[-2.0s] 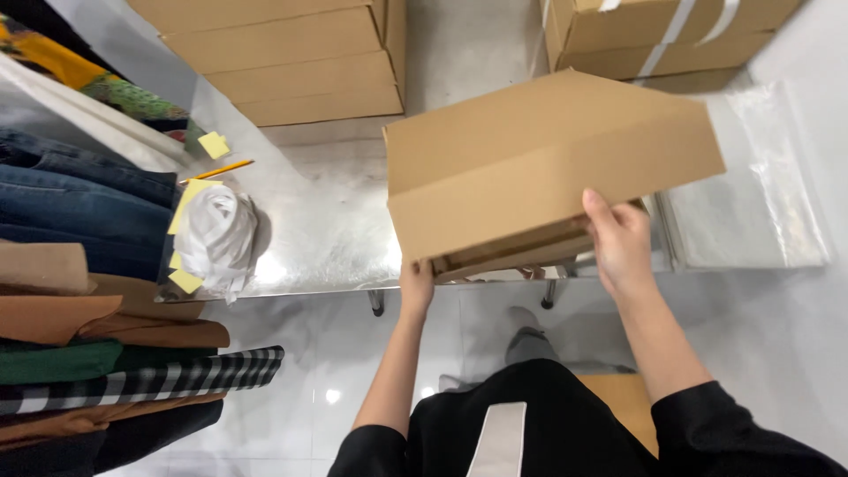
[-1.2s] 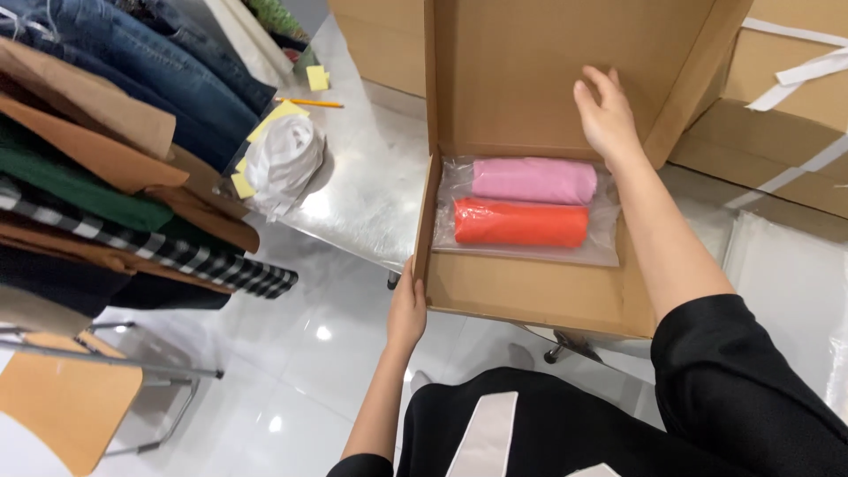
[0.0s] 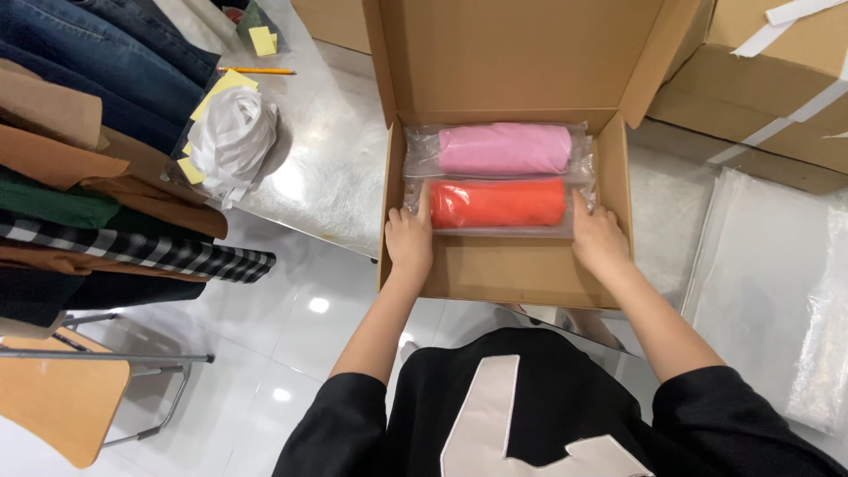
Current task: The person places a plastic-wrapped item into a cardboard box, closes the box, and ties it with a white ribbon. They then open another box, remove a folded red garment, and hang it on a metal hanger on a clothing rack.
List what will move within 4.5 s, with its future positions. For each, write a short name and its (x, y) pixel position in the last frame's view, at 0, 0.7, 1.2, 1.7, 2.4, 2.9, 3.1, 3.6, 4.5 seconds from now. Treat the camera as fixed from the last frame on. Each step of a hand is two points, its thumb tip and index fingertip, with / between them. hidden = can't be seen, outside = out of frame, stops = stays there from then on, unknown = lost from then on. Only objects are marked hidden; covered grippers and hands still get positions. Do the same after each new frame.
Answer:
clear plastic bag: (501, 212) (509, 229) (494, 318) (479, 355) (479, 394) (471, 375) (472, 377) (503, 378) (509, 462)
left hand: (420, 212)/(426, 186) (397, 197)/(396, 183) (386, 284)/(389, 266) (375, 380)/(376, 384) (370, 428)/(368, 444) (374, 423)/(371, 441) (373, 422)/(369, 438) (390, 440)/(368, 404) (472, 455)/(449, 456)
right hand: (583, 239)/(578, 192) (610, 214)/(620, 192) (599, 374)/(611, 361) (574, 473)/(578, 468) (426, 468)/(443, 445) (388, 462)/(407, 432) (400, 453)/(412, 431) (505, 455)/(503, 465) outside

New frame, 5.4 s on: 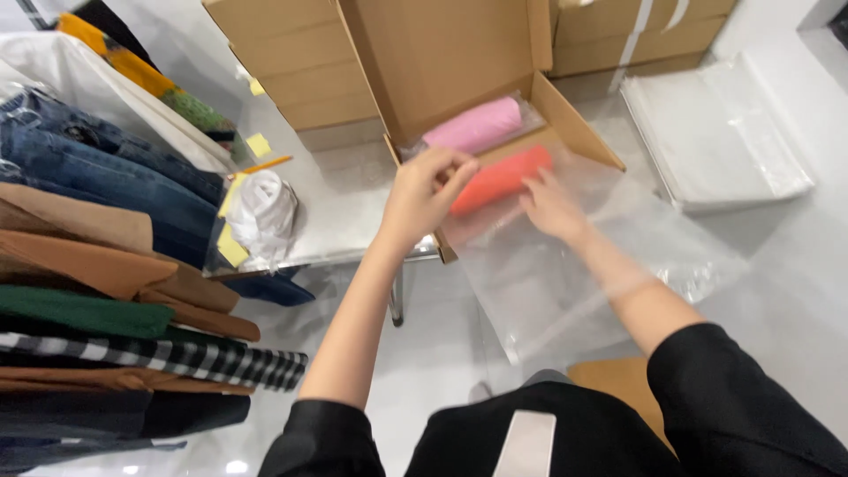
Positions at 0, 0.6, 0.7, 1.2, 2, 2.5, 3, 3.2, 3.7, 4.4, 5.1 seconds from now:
red shirt with navy collar: (501, 179) (490, 175) (492, 176) (483, 164) (485, 79) (606, 35) (671, 31) (570, 32) (336, 214) (246, 425) outside
clear plastic bag: (583, 252) (599, 241) (600, 240) (582, 230) (528, 180) (474, 158) (475, 163) (470, 167) (470, 167) (470, 167) hidden
left hand: (477, 169)/(476, 169) (443, 163)/(448, 166) (450, 157)/(455, 161) (459, 146)/(452, 136) (396, 134)/(394, 141) (366, 148)/(368, 154) (398, 155)/(366, 146) (436, 121)/(433, 117) (326, 247)/(343, 244) (249, 435)/(259, 411) outside
right hand: (519, 198)/(522, 181) (512, 178)/(510, 145) (513, 181)/(506, 143) (511, 153)/(499, 134) (496, 91)/(494, 84) (638, 81)/(655, 53) (668, 99)/(673, 96) (600, 110)/(590, 103) (386, 247)/(364, 234) (226, 448)/(217, 389) outside

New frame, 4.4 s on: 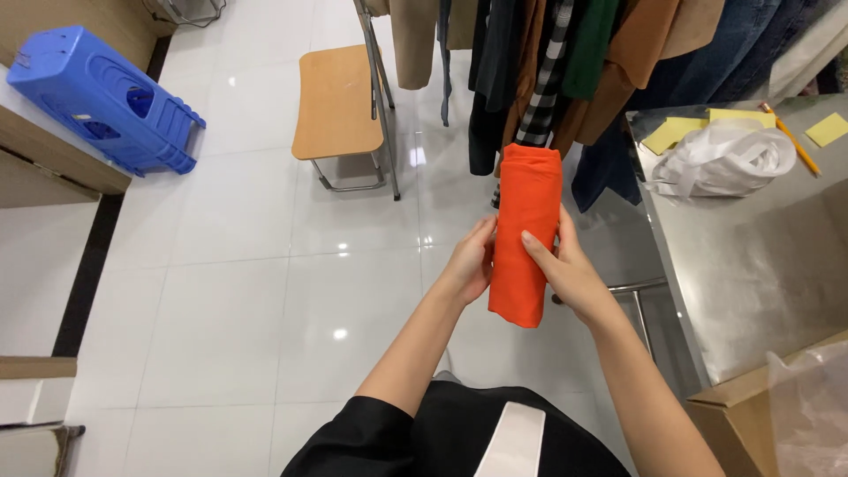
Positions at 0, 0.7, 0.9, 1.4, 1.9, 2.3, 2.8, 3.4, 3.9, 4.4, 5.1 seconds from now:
red shirt with navy collar: (525, 235) (400, 207) (411, 200) (421, 206) (434, 202) (421, 193) (423, 196) (414, 207) (417, 186) (403, 154) (419, 138)
left hand: (492, 215)/(509, 217) (377, 188)/(387, 197) (384, 197)/(396, 189) (415, 186)/(422, 198) (422, 187)/(423, 176) (407, 179)/(402, 158) (429, 185)/(413, 178) (418, 185)/(433, 168) (405, 128)/(390, 96) (402, 146)/(402, 134) (328, 45)/(344, 49)
right hand: (512, 227)/(547, 194) (389, 202)/(403, 180) (395, 181)/(415, 176) (421, 174)/(429, 186) (441, 186)/(452, 180) (434, 184)/(441, 184) (438, 174)/(417, 182) (434, 169)/(450, 130) (436, 140)/(448, 157) (403, 146)/(403, 139) (467, 74)/(465, 79)

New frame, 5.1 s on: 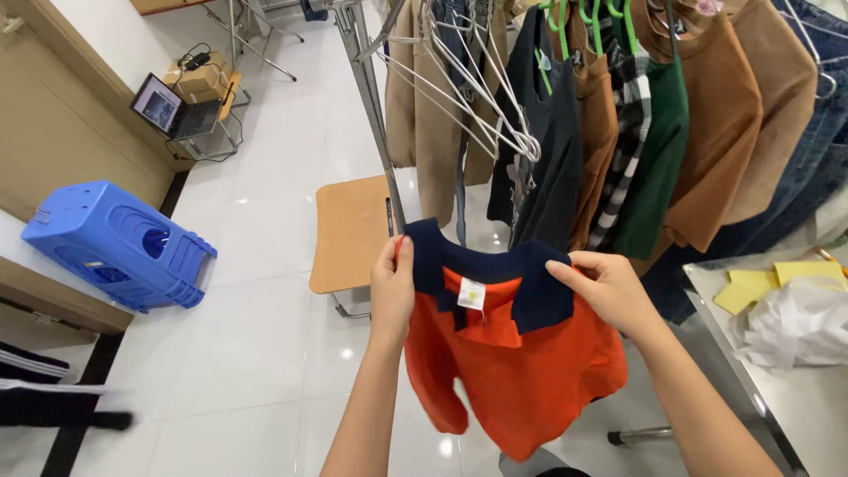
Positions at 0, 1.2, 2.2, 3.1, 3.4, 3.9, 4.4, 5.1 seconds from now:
red shirt with navy collar: (510, 338) (476, 210) (462, 220) (448, 268) (448, 289) (464, 342) (450, 417) (375, 449)
metal wire hanger: hidden (503, 94) (502, 101) (508, 91) (518, 122) (607, 284) (560, 279) (520, 317)
left hand: (402, 243)/(414, 241) (444, 146)/(453, 157) (428, 158)/(435, 164) (412, 204)/(422, 210) (407, 230)/(411, 226) (436, 276)/(446, 277) (395, 339)/(404, 332) (353, 378)/(363, 366)
right hand: (558, 269)/(553, 272) (503, 37)/(496, 27) (482, 35)/(468, 7) (474, 11)/outside (509, 86)/(495, 60) (617, 241)/(604, 238) (603, 283)/(593, 298) (454, 277)/(471, 306)

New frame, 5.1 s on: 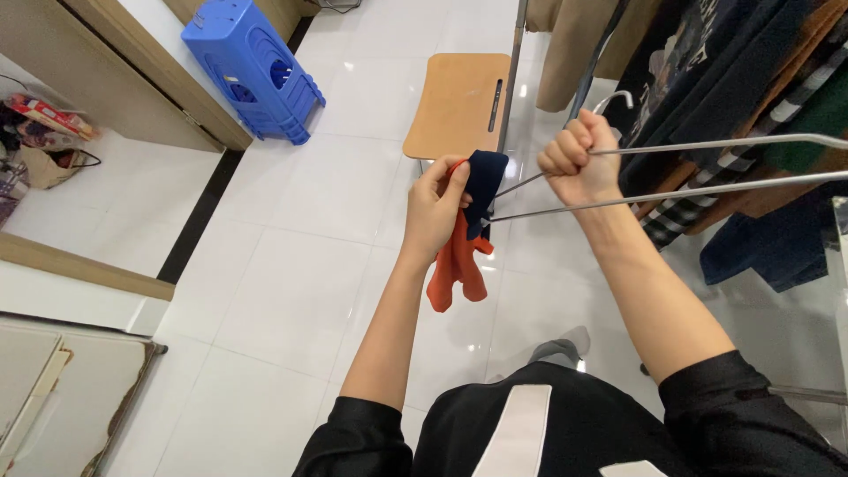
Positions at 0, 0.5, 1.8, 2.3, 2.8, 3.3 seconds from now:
red shirt with navy collar: (464, 232) (500, 234) (552, 267) (582, 243) (602, 224) (570, 251)
metal wire hanger: (636, 172) (548, 197) (594, 223) (597, 202) (619, 192) (615, 208)
left hand: (464, 164)/(473, 162) (450, 164)/(447, 160) (447, 172)/(450, 164) (533, 222)/(527, 212) (498, 174)/(491, 192) (489, 166)/(485, 179)
right hand: (582, 110)/(590, 145) (577, 123)/(566, 160) (590, 220)/(614, 244) (584, 180)/(585, 185) (608, 176)/(609, 180) (608, 186)/(601, 198)

